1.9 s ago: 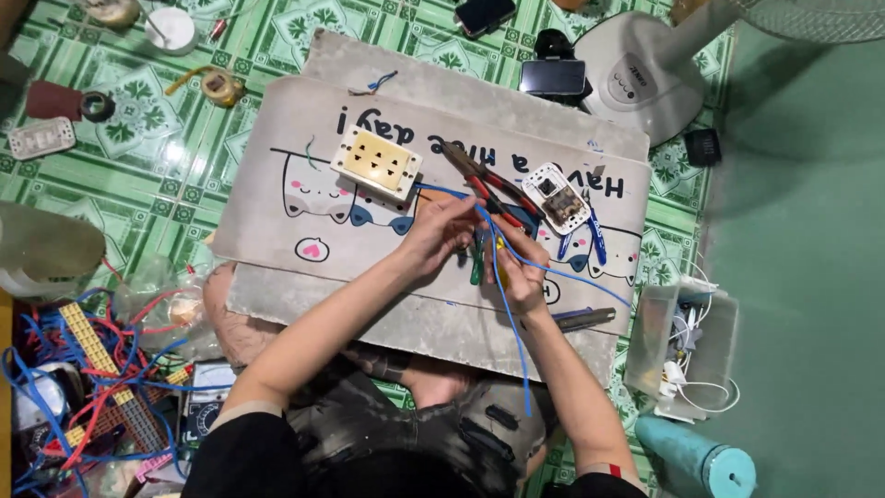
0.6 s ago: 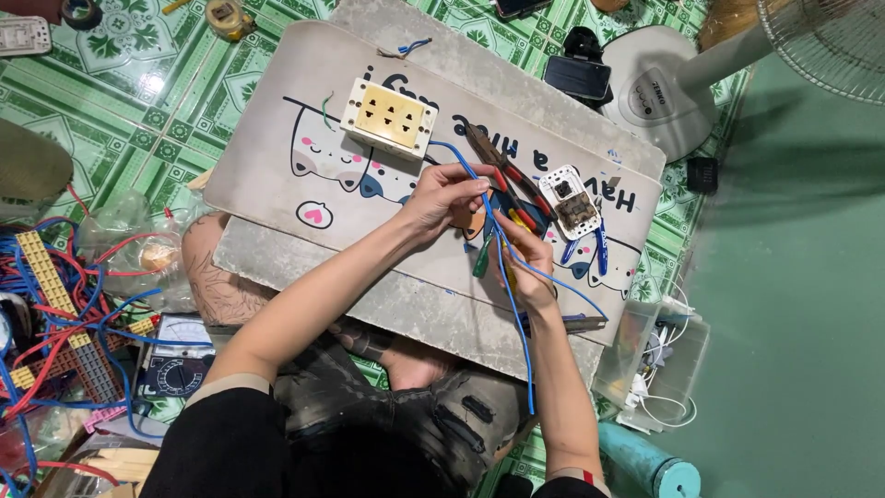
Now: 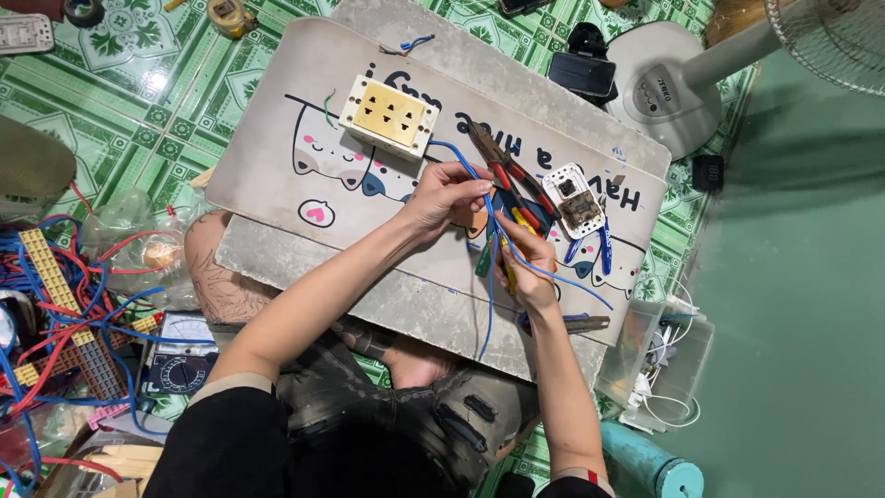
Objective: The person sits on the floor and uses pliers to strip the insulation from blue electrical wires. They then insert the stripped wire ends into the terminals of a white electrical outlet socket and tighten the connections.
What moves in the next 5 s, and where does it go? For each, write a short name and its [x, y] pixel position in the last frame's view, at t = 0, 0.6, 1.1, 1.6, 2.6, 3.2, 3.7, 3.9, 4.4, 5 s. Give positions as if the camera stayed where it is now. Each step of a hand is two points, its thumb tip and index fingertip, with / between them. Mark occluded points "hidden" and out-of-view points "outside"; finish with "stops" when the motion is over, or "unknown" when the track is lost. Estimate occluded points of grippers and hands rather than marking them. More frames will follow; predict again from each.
right hand: [505, 246]/[496, 218] [509, 240]/[502, 210] [508, 242]/[502, 201] [504, 244]/[499, 211] [508, 232]/[505, 202] [506, 236]/[503, 200] [500, 236]/[495, 205] [501, 235]/[496, 204] [501, 235]/[497, 206] [509, 232]/[506, 193]

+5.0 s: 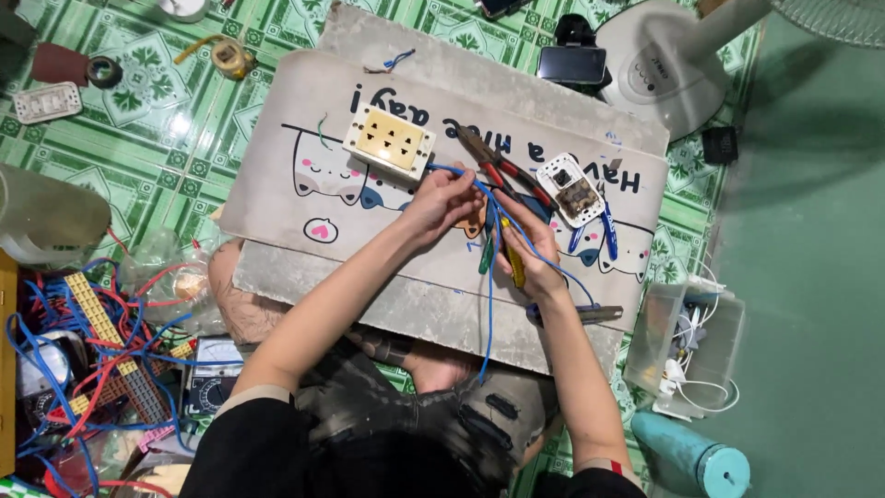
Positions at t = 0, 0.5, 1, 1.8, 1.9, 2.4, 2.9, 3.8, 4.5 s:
blue electrical wire: [491, 277] [488, 282] [473, 268] [485, 262] [488, 258] [455, 285] [418, 306] [403, 273] [371, 288]
blue electrical wire: [530, 246] [525, 245] [519, 260] [521, 245] [527, 235] [515, 280] [445, 298] [469, 277] [451, 288]
yellow-handled knife: [514, 259] [513, 259] [509, 260] [511, 262] [517, 242] [562, 280] [564, 246] stops
left hand: [474, 170]/[474, 179] [473, 173]/[470, 180] [472, 172]/[471, 181] [470, 161]/[476, 170] [465, 155]/[469, 167] [472, 244]/[473, 232] [441, 278]/[445, 270] [442, 270]/[440, 270] [408, 272]/[398, 278]
right hand: [503, 227]/[496, 190] [503, 229]/[493, 199] [498, 232]/[489, 203] [502, 229]/[503, 189] [505, 237]/[513, 199] [566, 299]/[567, 266] [459, 255]/[464, 242] [445, 267]/[442, 265] [423, 280]/[422, 289]

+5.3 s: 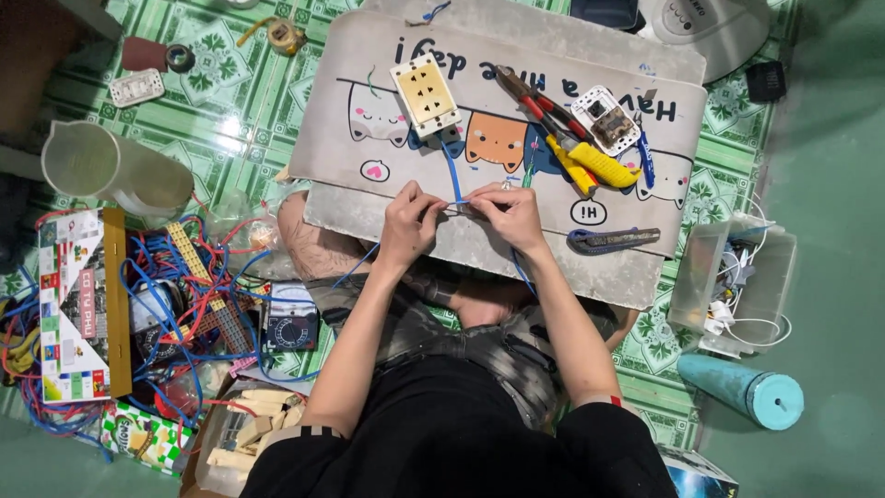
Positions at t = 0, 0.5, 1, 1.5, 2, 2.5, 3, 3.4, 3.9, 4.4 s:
white and yellow outlet box: [425, 95] [432, 126] [432, 121] [432, 119] [436, 122] [475, 176] [471, 164] [440, 78] stops
blue electrical wire: [422, 214] [419, 211] [420, 223] [420, 216] [402, 212] [398, 219] [418, 229] [406, 186] [411, 209] [415, 207]
blue electrical wire: [491, 208] [498, 201] [504, 217] [506, 212] [509, 209] [533, 217] [504, 234] [495, 155] [491, 208] [495, 214]
left hand: [444, 201]/[442, 210] [432, 195]/[432, 205] [448, 213]/[448, 207] [465, 210]/[465, 209] [425, 197]/[428, 200] [401, 220]/[401, 214] [442, 228]/[437, 178] [424, 170]/[409, 131] [409, 219]/[412, 198] [414, 214]/[418, 191]
right hand: [469, 201]/[467, 207] [497, 191]/[491, 200] [487, 210]/[486, 205] [473, 208]/[470, 205] [490, 198]/[489, 199] [503, 195]/[505, 194] [469, 215]/[493, 160] [487, 158]/[485, 102] [494, 226]/[497, 212] [498, 227]/[502, 214]

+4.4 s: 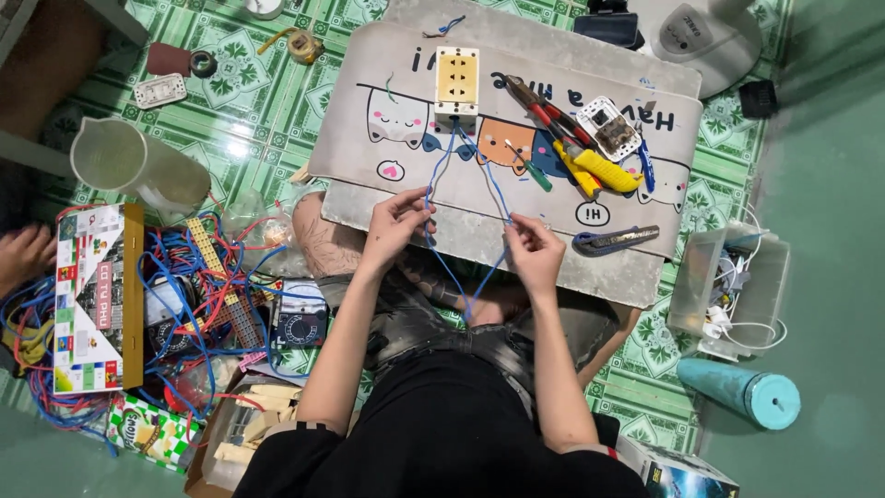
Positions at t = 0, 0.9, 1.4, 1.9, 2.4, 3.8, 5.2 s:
blue electrical wire: [427, 208] [426, 230] [465, 222] [490, 206] [486, 33] [440, 119] [440, 119]
blue electrical wire: [505, 214] [518, 235] [536, 224] [579, 182] [587, 142] [562, 156] [568, 180]
left hand: [428, 213]/[431, 191] [432, 259]/[437, 232] [467, 259]/[485, 233] [519, 220]/[510, 221] [487, 34]/[506, 11] [535, 109]/[544, 100] [546, 116]/[551, 111]
right hand: [507, 228]/[511, 215] [524, 260]/[520, 246] [551, 264]/[543, 248] [588, 190]/[593, 190] [598, 130]/[589, 129] [586, 139]/[590, 119] [554, 152]/[563, 115]

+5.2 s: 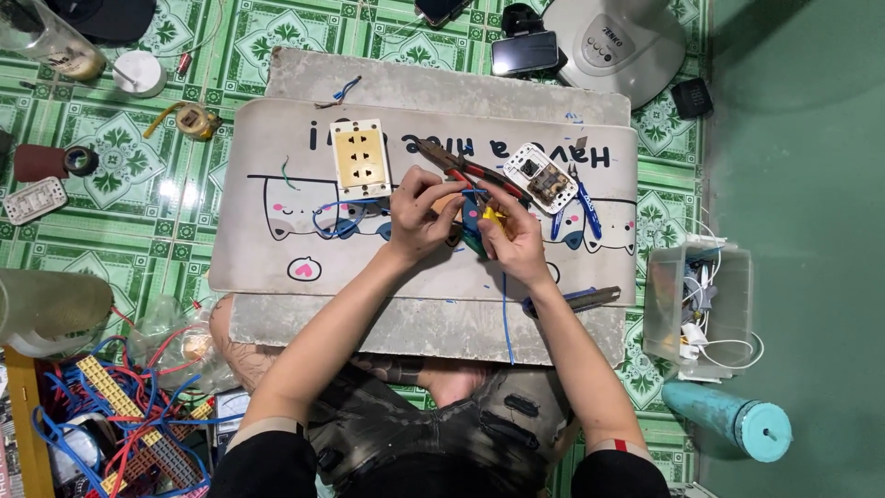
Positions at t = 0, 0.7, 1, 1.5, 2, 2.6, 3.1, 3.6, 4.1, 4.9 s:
blue electrical wire: [501, 256] [497, 252] [496, 253] [496, 252] [495, 252] [486, 251] [486, 253] [484, 254] stops
left hand: [462, 191]/[466, 185] [462, 198]/[462, 197] [462, 199]/[464, 197] [460, 196]/[463, 199] [461, 193]/[466, 191] [462, 195]/[457, 200] [460, 189]/[462, 199] [460, 196]/[450, 205] stops

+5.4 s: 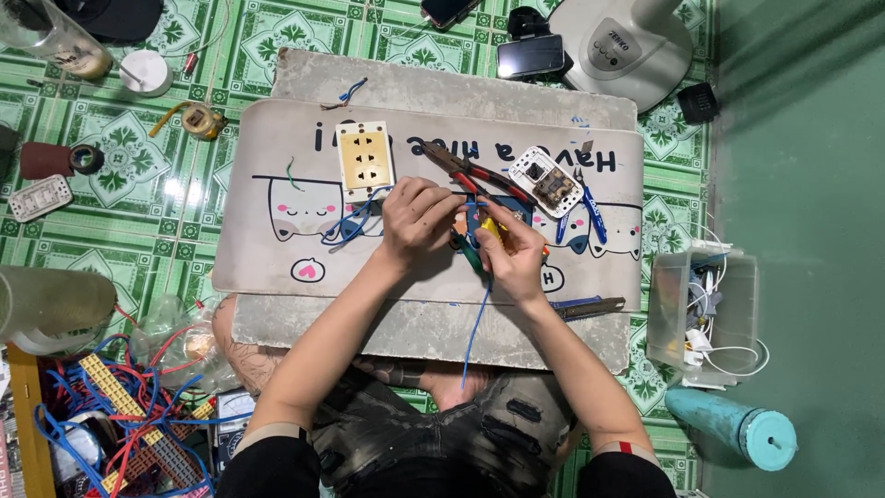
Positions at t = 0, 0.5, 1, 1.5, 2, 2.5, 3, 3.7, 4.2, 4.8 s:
left hand: [468, 202]/[464, 200] [464, 199]/[459, 208] [466, 202]/[463, 204] [460, 197]/[461, 214] [465, 202]/[465, 211] [463, 203]/[462, 209] [461, 200]/[459, 212] [457, 212]/[455, 214] [453, 196]/[455, 217] [452, 194]/[450, 222]
right hand: [479, 231]/[480, 201] [476, 237]/[476, 205] [481, 232]/[480, 203] [478, 238]/[480, 208] [479, 237]/[477, 202] [479, 239]/[477, 200] [478, 235]/[479, 201] [474, 240]/[470, 206] [477, 241]/[470, 204] [473, 251]/[475, 197]

